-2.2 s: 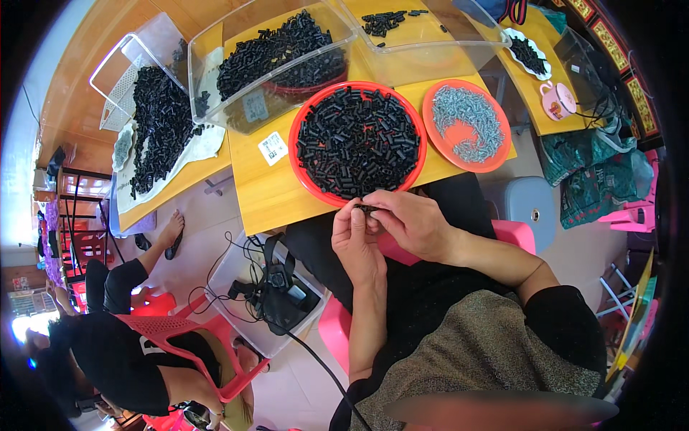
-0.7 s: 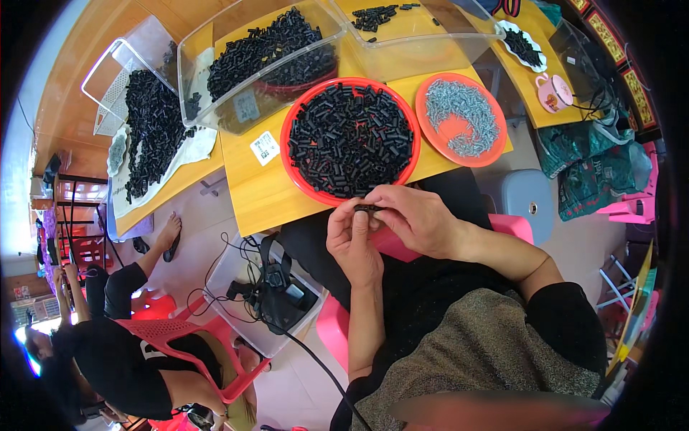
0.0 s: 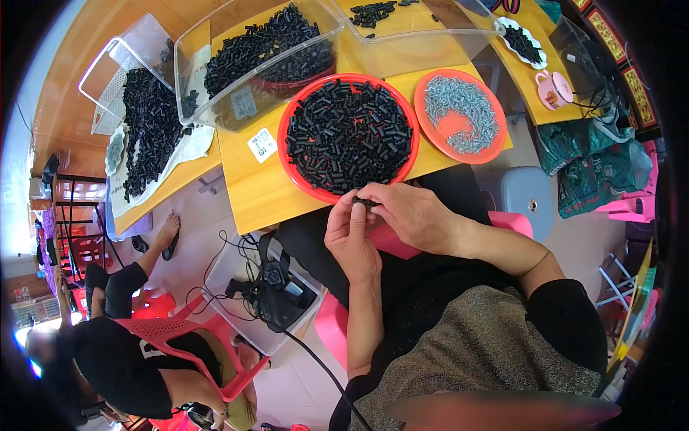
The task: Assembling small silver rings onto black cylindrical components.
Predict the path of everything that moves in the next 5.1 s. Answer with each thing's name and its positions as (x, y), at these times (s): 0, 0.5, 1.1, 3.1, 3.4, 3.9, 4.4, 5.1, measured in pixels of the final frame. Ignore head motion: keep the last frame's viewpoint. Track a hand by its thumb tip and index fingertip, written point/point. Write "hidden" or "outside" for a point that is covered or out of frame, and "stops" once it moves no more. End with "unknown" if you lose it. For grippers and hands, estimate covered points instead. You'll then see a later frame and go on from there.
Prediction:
right hand: (380, 216)/(366, 195) (380, 213)/(368, 192) (383, 207)/(374, 203) (381, 211)/(378, 202) (382, 208)/(375, 202) (385, 210)/(379, 201) (386, 202)/(379, 199) (383, 201)/(374, 206)

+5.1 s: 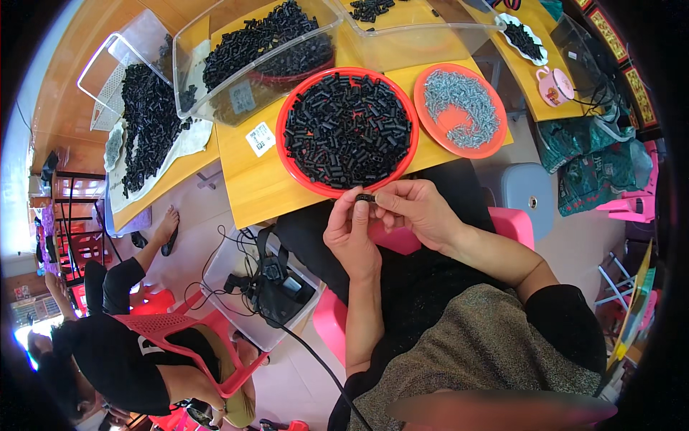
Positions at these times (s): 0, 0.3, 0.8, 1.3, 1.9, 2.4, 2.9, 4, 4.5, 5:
black cylindrical component: (365, 198) (365, 197) (384, 202) (403, 213) (417, 216) hidden hidden hidden hidden hidden
left hand: (358, 202)/(355, 189) (360, 200)/(358, 188) (380, 201)/(367, 180) (399, 208)/(387, 184) (411, 212)/(403, 185) (363, 198)/(371, 179) (351, 197)/(352, 184) (357, 196)/(359, 177) (362, 197)/(362, 182) (361, 198)/(358, 185)
right hand: (382, 194)/(372, 200) (381, 196)/(378, 202) (393, 212)/(386, 187) (412, 225)/(412, 192) (419, 230)/(410, 213) (316, 50)/(347, 41) (353, 122)/(352, 115) (464, 111)/(463, 108) (452, 124)/(455, 122) (386, 195)/(378, 176)

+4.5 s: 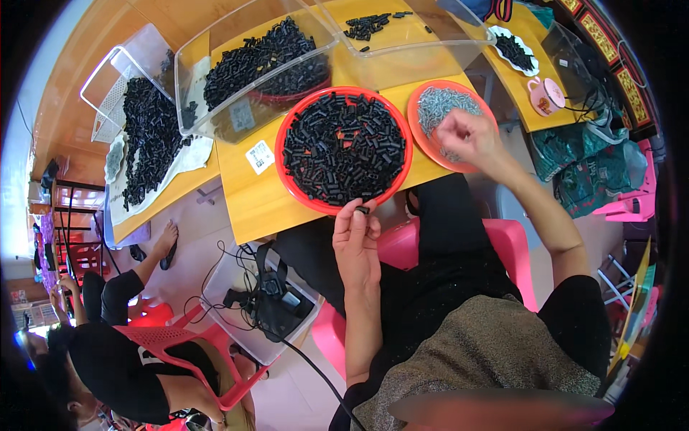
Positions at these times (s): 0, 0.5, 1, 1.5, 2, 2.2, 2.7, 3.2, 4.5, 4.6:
left hand: (357, 215)/(357, 201) (356, 216)/(353, 203) (365, 216)/(366, 201) (347, 217)/(349, 200) (350, 216)/(353, 203) (350, 218)/(350, 204) (349, 219)/(347, 201) stops
right hand: (443, 141)/(446, 138) (380, 213)/(372, 195) (377, 184)/(377, 179) (387, 125)/(389, 126) (362, 117)/(359, 117) (370, 127)/(369, 123) (367, 140)/(369, 136) (376, 218)/(376, 209) (371, 214)/(365, 206) (370, 216)/(365, 207)

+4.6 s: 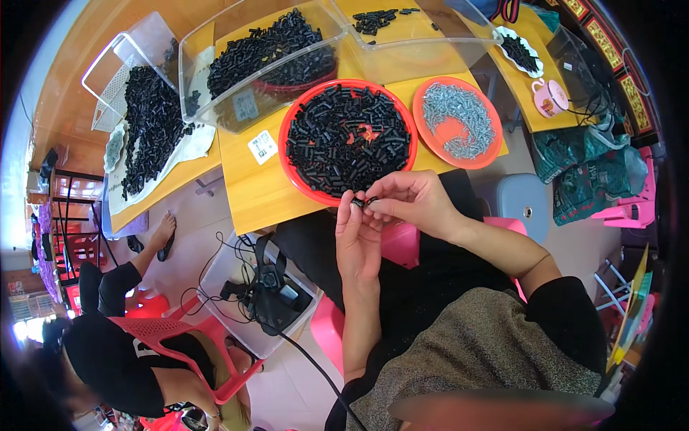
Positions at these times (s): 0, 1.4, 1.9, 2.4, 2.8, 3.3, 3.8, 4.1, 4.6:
black cylindrical component: (358, 203) (371, 207) (370, 211) (373, 210) (385, 209) (400, 219) (395, 215) (392, 212) (372, 209)
left hand: (352, 210)/(350, 191) (364, 211)/(362, 194) (366, 215)/(363, 198) (367, 211)/(360, 193) (379, 209)/(382, 195) (396, 220)/(405, 216) (414, 228)/(415, 215) (393, 215)/(400, 200) (367, 209)/(374, 197)
right hand: (377, 206)/(371, 198) (386, 220)/(387, 212) (390, 221)/(388, 216) (391, 211)/(385, 191) (399, 220)/(391, 199) (409, 230)/(410, 202) (416, 235)/(420, 213) (403, 226)/(400, 214) (376, 216)/(410, 212)

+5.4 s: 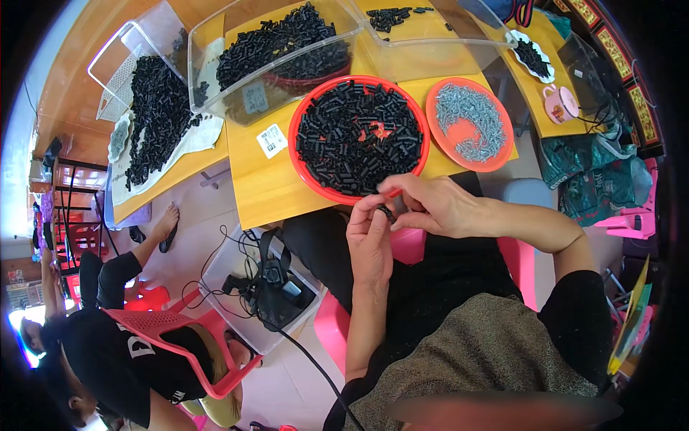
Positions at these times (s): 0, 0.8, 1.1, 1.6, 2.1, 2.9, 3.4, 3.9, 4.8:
black cylindrical component: (386, 213) (413, 221) (415, 224) (410, 223) (406, 222) (414, 218) hidden hidden hidden
left hand: (378, 212)/(377, 196) (408, 214)/(417, 211) (410, 221)/(412, 226) (422, 223)/(403, 232) (400, 217)/(408, 224) (400, 213)/(415, 214) (383, 201)/(390, 199) (379, 201)/(375, 194) (375, 206)/(378, 198)
right hand: (399, 224)/(392, 195) (418, 232)/(424, 204) (423, 237)/(427, 210) (414, 244)/(421, 220) (410, 235)/(417, 207) (418, 231)/(429, 209) (419, 31)/(428, 23) (387, 139)/(390, 134) (425, 183)/(422, 180)

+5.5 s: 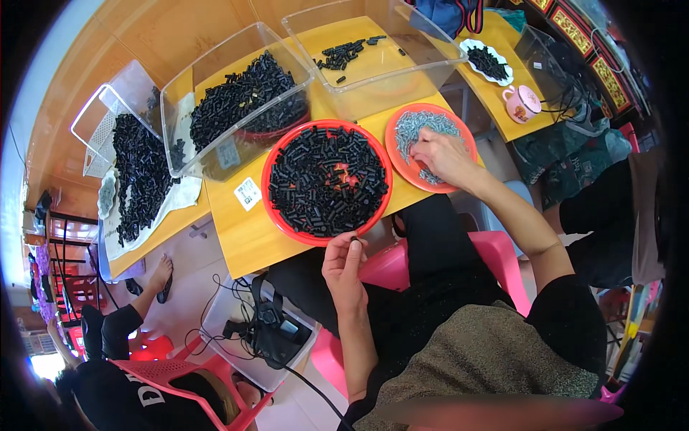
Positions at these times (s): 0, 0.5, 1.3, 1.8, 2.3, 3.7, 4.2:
small silver spring: hidden (415, 155) (361, 240) hidden hidden hidden hidden
left hand: (356, 244)/(353, 234) (350, 239)/(351, 230) (343, 245)/(343, 232) (350, 242)/(348, 233) (343, 243)/(348, 233) stops
right hand: (421, 155)/(420, 155) (421, 160)/(424, 157) (374, 234)/(368, 231) (366, 240)/(362, 226) (358, 168)/(358, 159) (368, 168)/(365, 163) (343, 153)/(339, 155)

